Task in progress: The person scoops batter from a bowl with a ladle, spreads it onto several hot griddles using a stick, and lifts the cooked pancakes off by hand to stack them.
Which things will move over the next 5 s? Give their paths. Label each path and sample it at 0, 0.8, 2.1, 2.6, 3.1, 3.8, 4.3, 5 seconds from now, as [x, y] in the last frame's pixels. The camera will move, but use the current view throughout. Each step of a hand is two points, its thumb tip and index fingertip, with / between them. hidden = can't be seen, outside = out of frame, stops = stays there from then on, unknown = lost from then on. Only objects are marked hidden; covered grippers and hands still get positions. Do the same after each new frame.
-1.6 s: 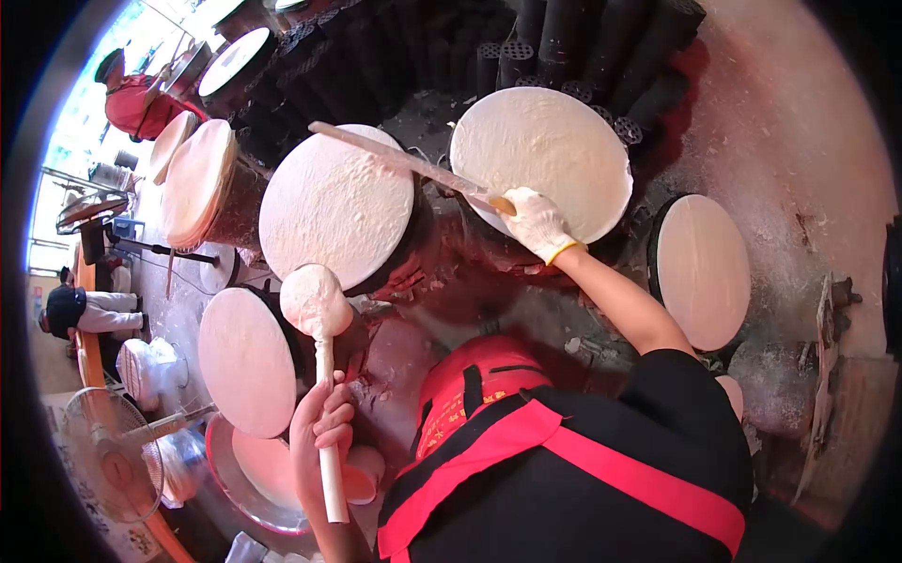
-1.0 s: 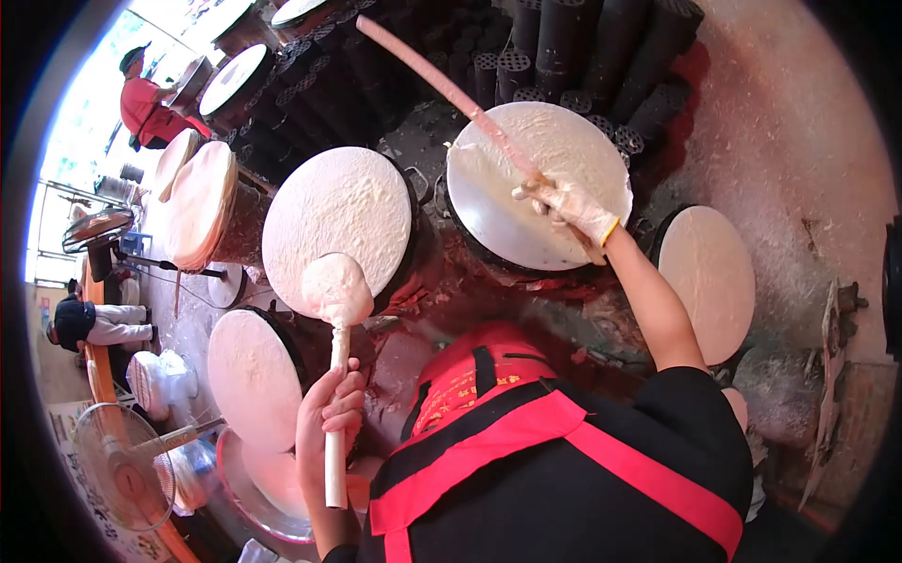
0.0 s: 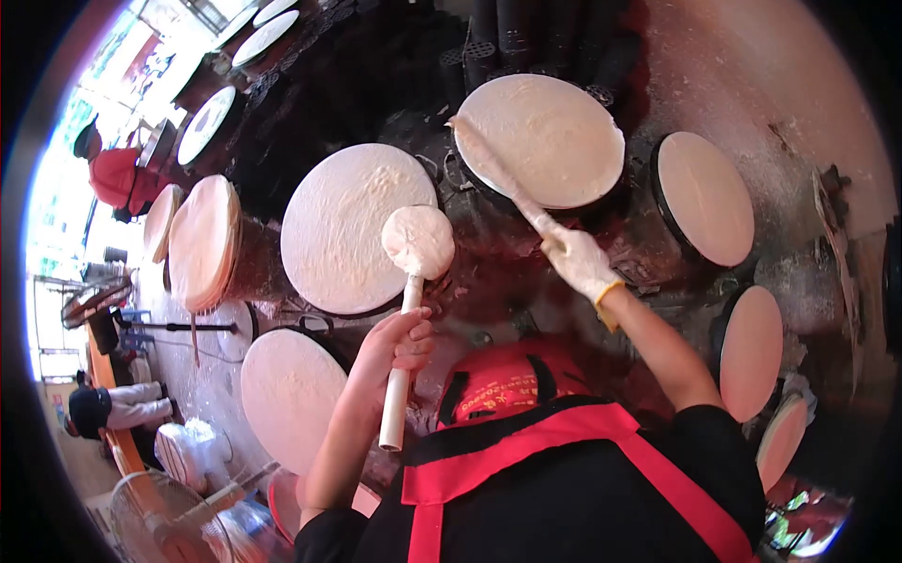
metal ladle with white handle: [411, 296] [678, 334] [812, 367] [819, 414] [789, 377] [772, 320] [723, 308] [697, 353]
flat wooden spreading stick: [519, 197] [734, 348] [783, 500] [763, 499] [764, 434] [758, 400] [757, 403] [771, 384]
thin round pancake: [750, 352] [750, 352] [796, 447] [780, 443] stops
left hand: [415, 310]/[425, 309] [658, 340]/[671, 352] [808, 367]/[810, 376] [817, 421]/[812, 421] [779, 372]/[783, 372] [766, 330]/[763, 330] [719, 331]/[712, 331] [700, 372]/[696, 364]
right hand: [552, 247]/[547, 229] [705, 408]/[703, 412] [788, 489]/[785, 487] [765, 488]/[761, 486] [729, 457]/[746, 454] [751, 401]/[754, 399] [755, 406]/[755, 402] [761, 414]/[758, 404]

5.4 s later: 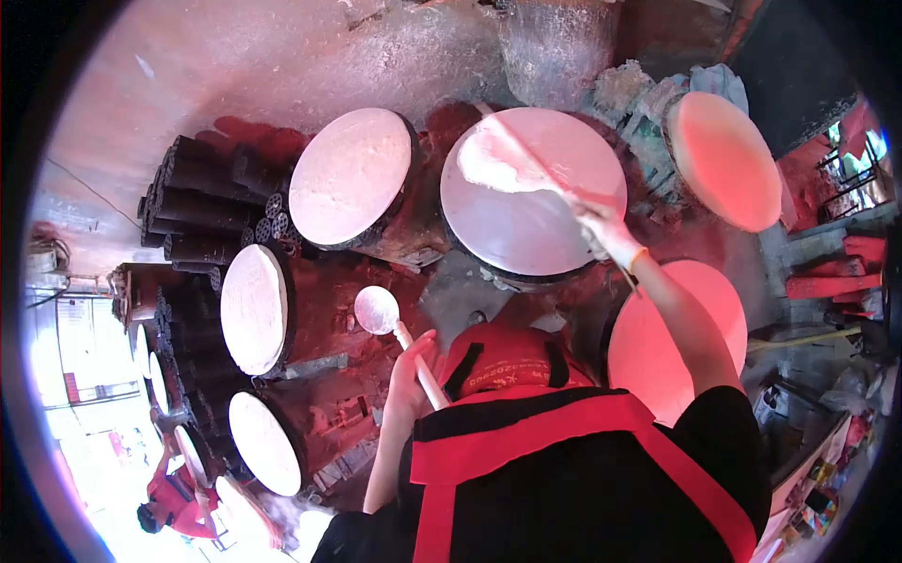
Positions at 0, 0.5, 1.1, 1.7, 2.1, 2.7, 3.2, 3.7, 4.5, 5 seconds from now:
metal ladle with white handle: [403, 336] [410, 376] [362, 334] [303, 380] [322, 373] [345, 382] [396, 374] [442, 370] [436, 342] [472, 266]
flat wooden spreading stick: [560, 190] [538, 208] [547, 287] [448, 204] [484, 282] [517, 292] [561, 285] [599, 227] [563, 254] [589, 302]
left hand: [428, 342]/[431, 335] [435, 382]/[437, 374] [372, 356]/[383, 348] [313, 399]/[323, 392] [328, 398]/[340, 390] [354, 404]/[365, 394] [405, 398]/[416, 386] [456, 398]/[463, 385] [441, 361]/[443, 358] [480, 278]/[476, 282]
right hand: [584, 212]/[576, 207] [582, 234]/[570, 222] [549, 344]/[540, 330] [440, 211]/[434, 214] [479, 280]/[474, 279] [512, 299]/[508, 297] [563, 316]/[560, 299] [595, 235]/[603, 217] [567, 292]/[571, 278] [574, 334]/[581, 316]

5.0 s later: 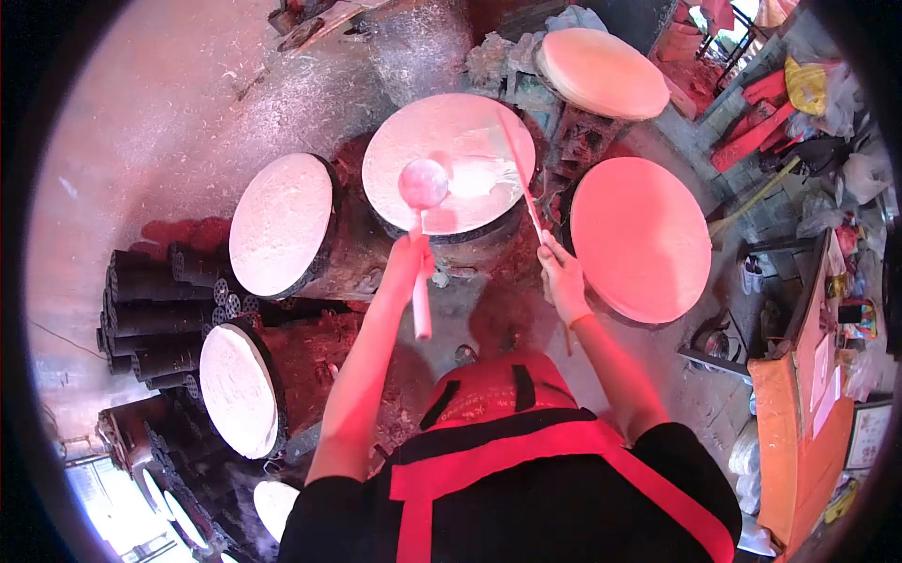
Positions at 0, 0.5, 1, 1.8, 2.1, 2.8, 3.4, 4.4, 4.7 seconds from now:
metal ladle with white handle: [419, 232] [395, 245] [391, 346] [514, 361] [551, 382] [558, 361] [518, 231] [547, 375] [556, 510]
flat wooden spreading stick: [536, 218] [521, 232] [409, 297] [517, 376] [560, 397] [566, 380] [521, 258] [562, 392] [526, 545]
thin round pancake: [640, 239] [640, 239] [640, 239] [640, 239] [640, 239] [642, 237] [679, 40] [571, 32] [571, 32]
left hand: [430, 240]/[428, 246] [397, 263]/[403, 262] [391, 348]/[400, 358] [502, 365]/[521, 359] [539, 392]/[558, 379] [552, 370]/[566, 359] [515, 240]/[527, 241] [543, 389]/[557, 373] [552, 511]/[566, 497]
right hand: [538, 251]/[536, 236] [525, 255]/[524, 241] [452, 342]/[452, 318] [648, 279]/[660, 244] [678, 177]/[675, 160] [685, 171]/[678, 170] [699, 25]/[694, 18] [616, 304]/[583, 311] [590, 469]/[548, 482]

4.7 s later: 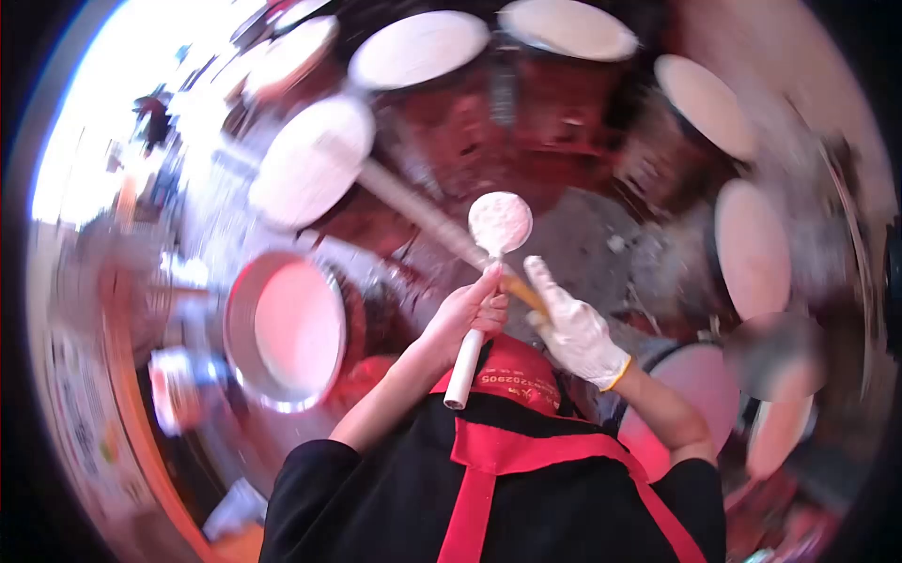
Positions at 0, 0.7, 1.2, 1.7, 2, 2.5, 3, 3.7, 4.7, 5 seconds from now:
metal ladle with white handle: [490, 274] [283, 315] [593, 331] [764, 477] [755, 454] [797, 432] [656, 341] [611, 351] [638, 466] [609, 448]
flat wooden spreading stick: [444, 229] [398, 230] [708, 382] [739, 517] [694, 506] [722, 479] [739, 444] [743, 425] [734, 453] [743, 444]
left hand: [494, 268]/[504, 289] [295, 322]/[294, 327] [582, 348]/[582, 349] [757, 477]/[761, 469] [742, 461]/[745, 452] [784, 435]/[789, 427] [656, 351]/[644, 354] [612, 367]/[606, 367] [646, 476]/[644, 463] [619, 454]/[617, 448]
right hand: [542, 321]/[542, 266] [438, 298]/[442, 279] [660, 462]/[649, 453] [688, 548]/[710, 541] [654, 526]/[667, 521] [709, 487]/[714, 480] [735, 444]/[737, 442] [730, 441]/[734, 431] [719, 487]/[724, 470] [732, 479]/[735, 463]

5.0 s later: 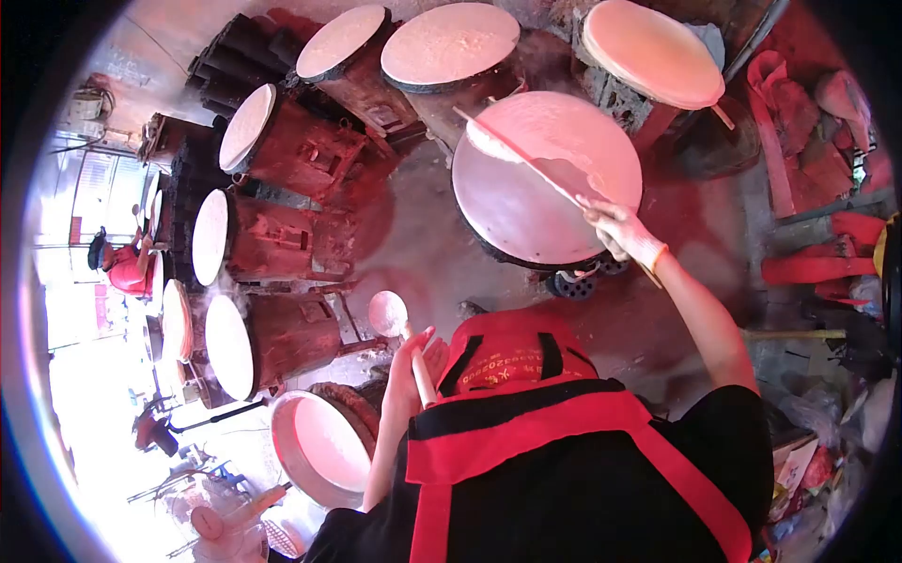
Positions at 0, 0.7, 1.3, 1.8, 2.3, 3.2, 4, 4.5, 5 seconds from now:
metal ladle with white handle: [409, 341] [409, 333] [329, 334] [319, 345] [345, 335] [409, 332] [386, 318] [384, 311] [392, 316]
flat wooden spreading stick: [552, 186] [611, 216] [452, 204] [448, 242] [444, 245] [529, 260] [558, 244] [513, 254] [561, 265]
left hand: [421, 336]/[431, 332] [413, 348]/[424, 335] [337, 342]/[349, 339] [327, 353]/[338, 350] [352, 347]/[366, 343] [421, 345]/[431, 341] [398, 330]/[406, 328] [388, 326]/[386, 326] [395, 331]/[399, 329]
right hand: [597, 216]/[586, 202] [605, 256]/[605, 237] [440, 244]/[443, 232] [434, 259]/[451, 248] [446, 272]/[457, 255] [549, 319]/[549, 300] [545, 256]/[559, 248] [508, 276]/[523, 263] [547, 278]/[560, 266]

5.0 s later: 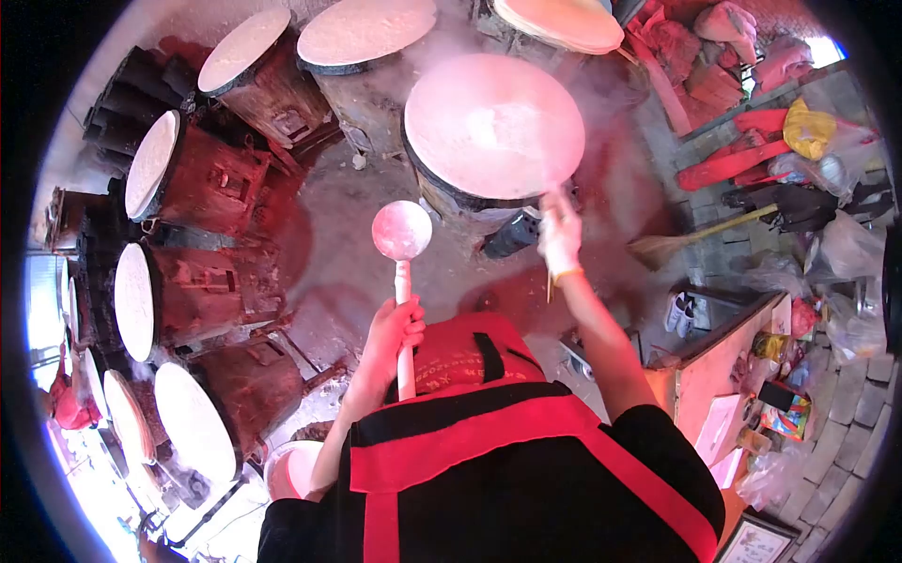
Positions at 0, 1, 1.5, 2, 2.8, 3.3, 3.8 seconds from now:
metal ladle with white handle: [403, 284] [421, 174] [341, 268] [190, 260] [127, 308] [114, 281] [114, 278]
flat wooden spreading stick: [548, 190] [549, 191] [453, 178] [166, 304] [132, 301] [120, 273] [119, 270]
left hand: [414, 298]/[414, 298] [428, 183]/[439, 186] [349, 270]/[349, 277] [199, 260]/[203, 270] [129, 310]/[128, 301] [116, 284]/[116, 275] [114, 281]/[115, 273]
right hand: [542, 204]/[545, 194] [542, 230]/[544, 210] [509, 237]/[505, 213] [189, 250]/[202, 247] [137, 187]/[140, 185] [156, 109]/[165, 94] [155, 118]/[160, 116]

